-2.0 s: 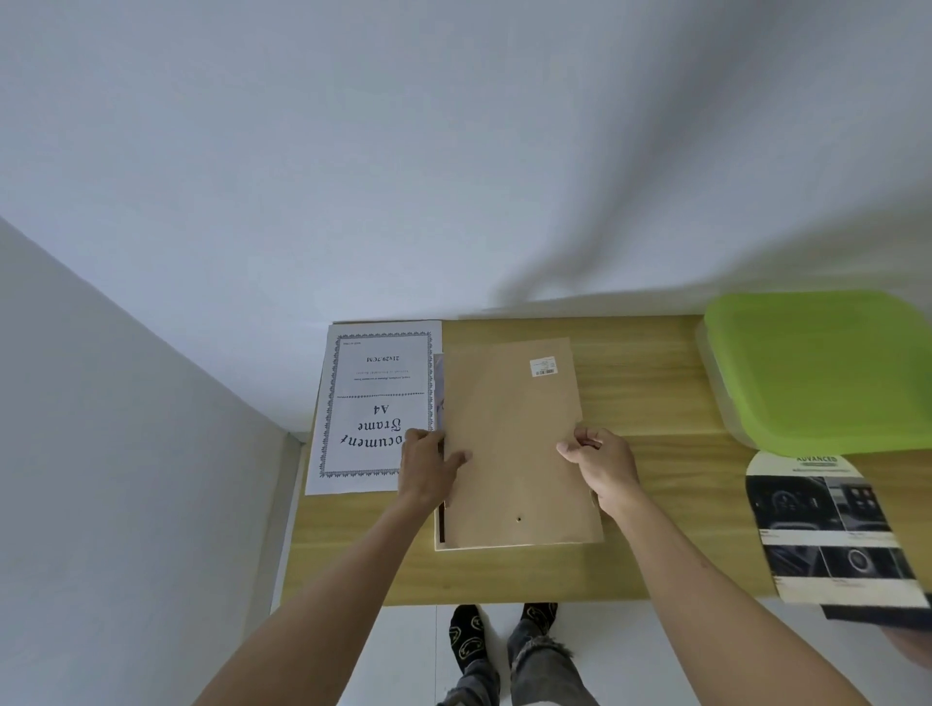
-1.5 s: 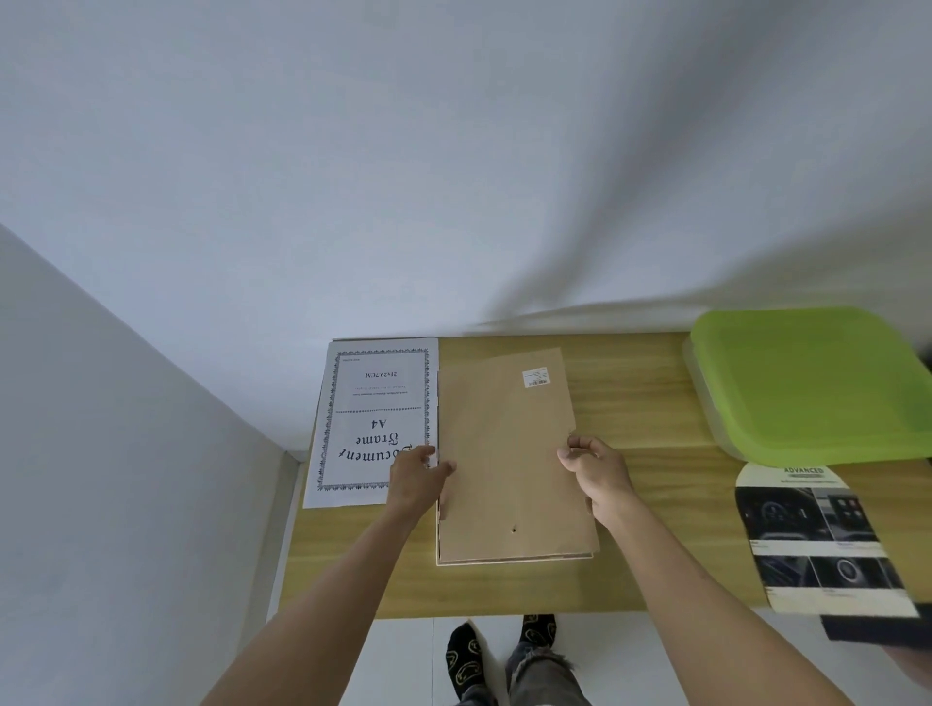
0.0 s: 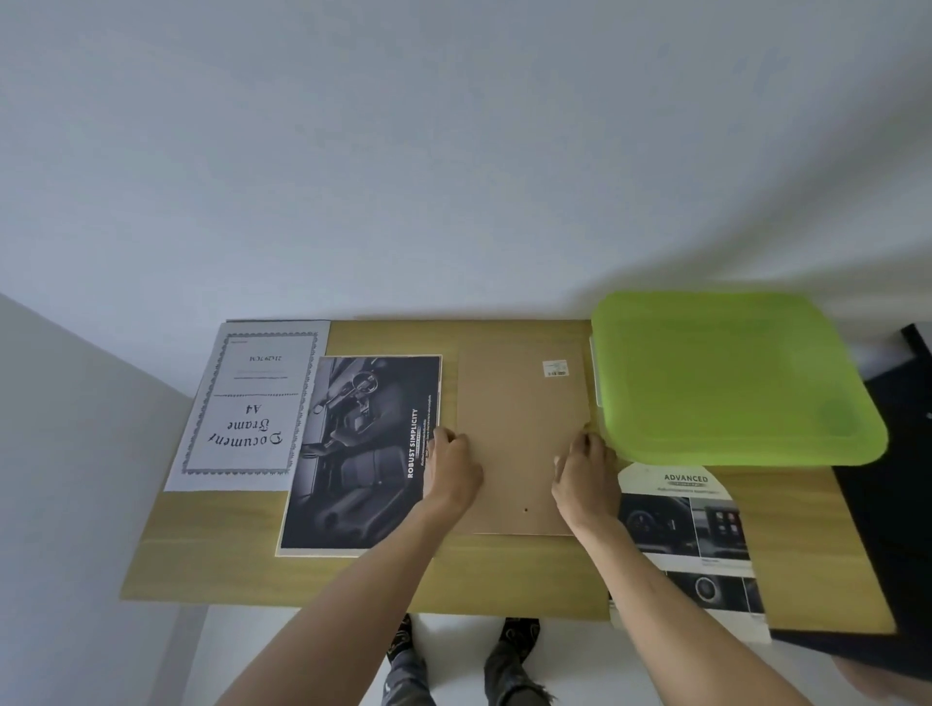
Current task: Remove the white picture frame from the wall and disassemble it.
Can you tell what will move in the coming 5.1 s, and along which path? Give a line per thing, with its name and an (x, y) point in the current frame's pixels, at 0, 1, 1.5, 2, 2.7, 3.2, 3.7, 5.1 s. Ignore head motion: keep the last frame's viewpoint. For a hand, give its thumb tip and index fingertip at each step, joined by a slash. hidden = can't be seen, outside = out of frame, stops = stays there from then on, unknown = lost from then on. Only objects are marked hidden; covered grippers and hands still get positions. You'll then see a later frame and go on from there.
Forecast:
dark car interior print: (364, 454) (364, 454) (361, 455) (354, 455) (357, 458) (351, 447) (391, 450) (608, 573)
left hand: (470, 469)/(464, 465) (367, 478)/(332, 429) (359, 517)/(315, 445) (353, 515)/(312, 445) (347, 513)/(311, 447) (296, 494)/(281, 464) (322, 504)/(280, 462) (500, 533)/(495, 521)
right hand: (560, 459)/(583, 437) (421, 464)/(439, 434) (377, 485)/(427, 448) (375, 471)/(411, 438) (398, 466)/(428, 447) (402, 474)/(406, 446) (446, 484)/(450, 446) (705, 612)/(721, 572)

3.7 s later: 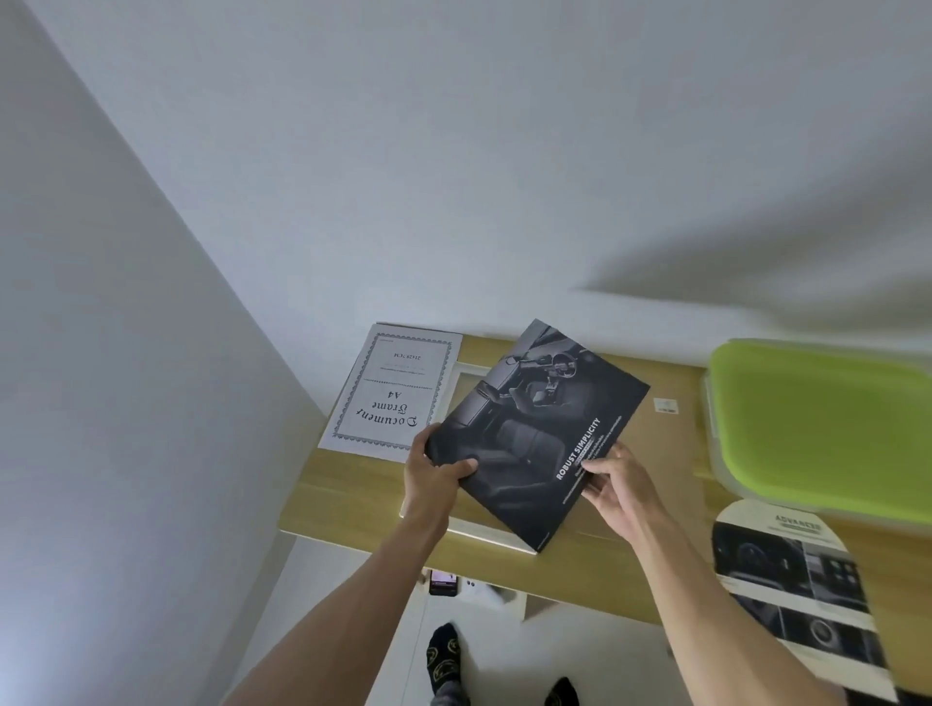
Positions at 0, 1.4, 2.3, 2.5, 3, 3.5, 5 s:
dark car interior print: (536, 434) (706, 572) (790, 588) (786, 592) (770, 580) (766, 578) (803, 551)
left hand: (479, 465)/(445, 427) (623, 528)/(618, 516) (799, 600)/(771, 528) (815, 625)/(779, 547) (804, 620)/(759, 549) (806, 616)/(760, 548) (399, 434)/(388, 414)
right hand: (583, 470)/(585, 441) (831, 634)/(847, 601) (923, 640)/outside (895, 636)/(886, 580) (891, 623)/(879, 568) (893, 622)/(881, 567) (449, 441)/(453, 418)

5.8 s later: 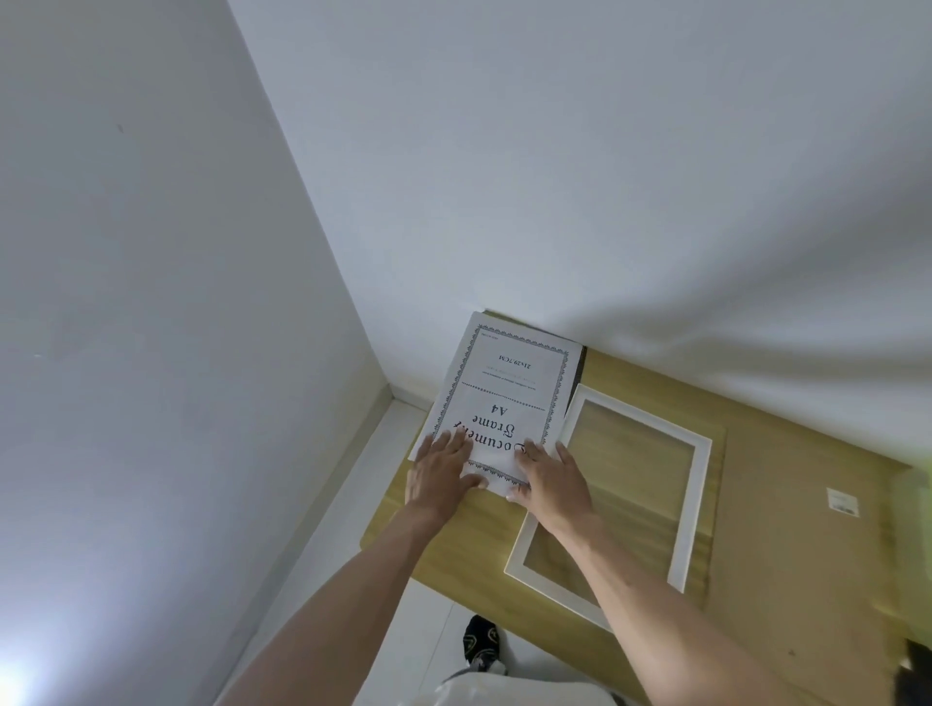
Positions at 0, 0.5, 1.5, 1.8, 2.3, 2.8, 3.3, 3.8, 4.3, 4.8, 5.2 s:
"Document Frame A4" paper sheet: (499, 400) (494, 387) (715, 398) (781, 429) (823, 414) (685, 489) (640, 536) (624, 511) (616, 513) (634, 524) (637, 529)
left hand: (487, 470)/(469, 427) (475, 431)/(459, 420) (639, 322)/(641, 320) (797, 319)/(762, 313) (767, 389)/(744, 368) (612, 480)/(616, 458) (576, 516)/(580, 490) (568, 484)/(562, 443) (565, 486)/(554, 447) (576, 497)/(565, 461) (576, 502)/(566, 462)
right hand: (506, 485)/(515, 442) (494, 476)/(494, 421) (870, 304)/(861, 302) outside outside (757, 530)/(774, 483) (703, 575)/(718, 546) (684, 546)/(706, 517) (673, 543)/(691, 519) (690, 548)/(717, 511) (691, 552)/(709, 514)

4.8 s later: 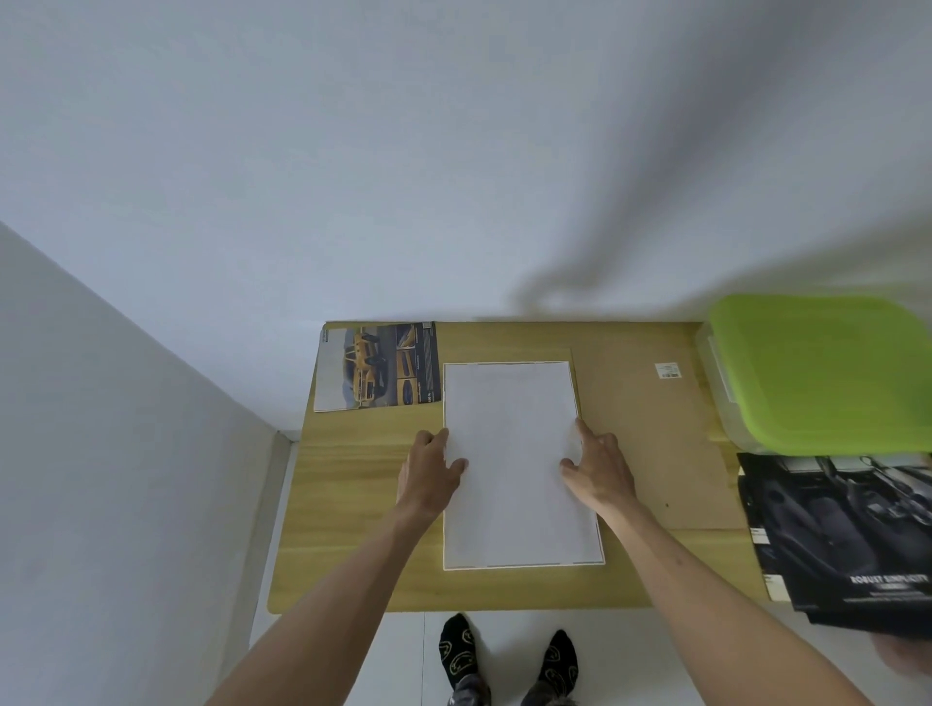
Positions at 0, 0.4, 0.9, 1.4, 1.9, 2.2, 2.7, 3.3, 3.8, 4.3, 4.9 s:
brown backing board: (655, 432) (655, 432) (655, 432) (655, 432) (655, 432) (655, 432) (655, 432) (660, 436) (667, 437) (596, 429) (510, 452)
left hand: (464, 460)/(446, 432) (465, 464)/(447, 433) (468, 464)/(448, 437) (479, 455)/(456, 416) (503, 469)/(481, 428) (499, 472)/(478, 427) (589, 501)/(590, 470) (616, 481)/(605, 459) (618, 457)/(588, 428) (551, 462)/(527, 424) (459, 508)/(439, 453)
right hand: (568, 459)/(580, 419) (569, 462)/(575, 424) (571, 461)/(574, 424) (564, 450)/(575, 410) (544, 465)/(546, 427) (546, 467)/(551, 426) (669, 481)/(685, 458) (693, 471)/(713, 442) (696, 462)/(714, 442) (638, 463)/(646, 420) (549, 494)/(574, 455)

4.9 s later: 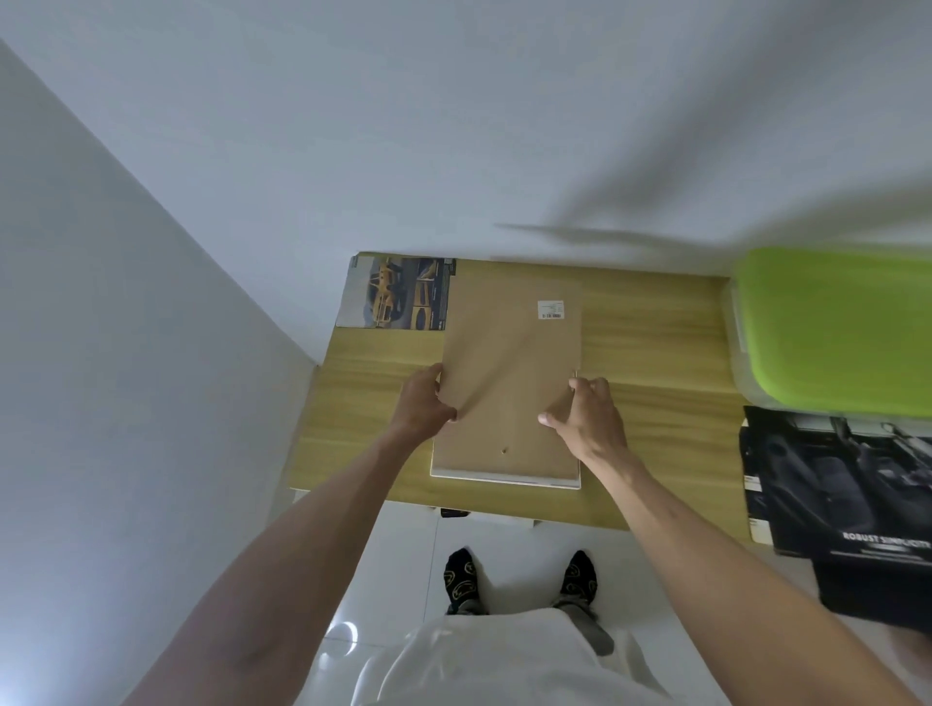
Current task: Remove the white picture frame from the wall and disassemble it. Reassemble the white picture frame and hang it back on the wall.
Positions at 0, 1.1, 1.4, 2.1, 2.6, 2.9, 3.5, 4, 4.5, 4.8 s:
brown backing board: (510, 374) (510, 392) (510, 393) (509, 394) (517, 384) (534, 358) (621, 344) hidden hidden hidden
large white A4 picture frame: (505, 479) (505, 479) (505, 479) (509, 397) (517, 385) (533, 359) (620, 343) (828, 325) (893, 145) outside
"Document Frame A4" paper sheet: hidden hidden hidden hidden hidden hidden hidden (768, 306) (827, 146) outside
left hand: (457, 418)/(445, 370) (463, 429)/(451, 395) (458, 427)/(472, 329) (476, 419)/(465, 333) (464, 360)/(460, 342) (477, 331)/(473, 309) (588, 293)/(597, 291) (859, 233)/(785, 185) (647, 56)/outside outside
right hand: (541, 415)/(572, 385) (539, 431)/(574, 370) (540, 436)/(560, 338) (532, 425)/(566, 357) (573, 382)/(595, 364) (595, 356)/(618, 331) (637, 185)/(651, 188) (875, 133)/(880, 103) outside outside

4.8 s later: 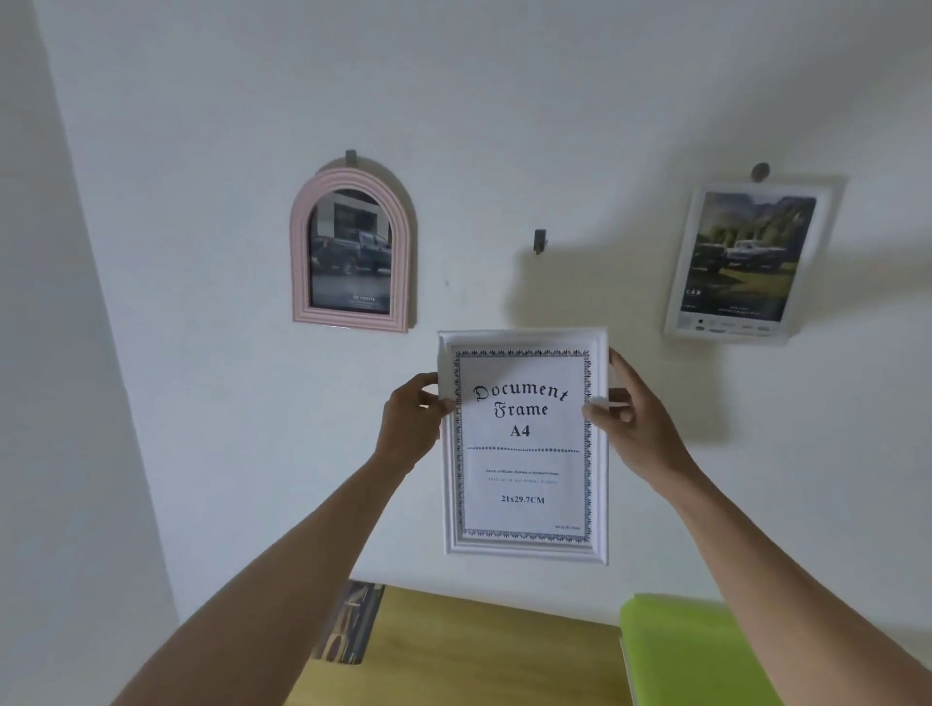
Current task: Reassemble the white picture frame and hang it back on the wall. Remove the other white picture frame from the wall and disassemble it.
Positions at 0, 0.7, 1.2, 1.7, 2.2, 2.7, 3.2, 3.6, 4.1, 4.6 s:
large white A4 picture frame: (524, 444) (527, 349) (521, 346) (523, 341) (526, 341) stops
"Document Frame A4" paper sheet: (524, 444) (528, 350) (521, 347) (523, 341) (526, 341) stops
small white frame with truck photo: (746, 261) (746, 261) (746, 261) (746, 261) (746, 261) (746, 261) (746, 261) (746, 261) (748, 261) (676, 308)
left hand: (450, 403)/(450, 380) (472, 316)/(476, 264) (466, 317)/(470, 273) (469, 318)/(464, 271) (471, 313)/(457, 268) (473, 310)/(459, 270) (563, 265)/(543, 222) (688, 261)/(660, 236) (686, 275)/(686, 259) (619, 318)/(615, 303)
right hand: (586, 406)/(598, 353) (594, 330)/(603, 294) (583, 320)/(593, 285) (582, 323)/(589, 291) (588, 323)/(593, 302) (590, 324)/(599, 307) (711, 257)/(736, 228) (813, 271)/(857, 247) (795, 285)/(808, 265) (729, 337)/(744, 311)

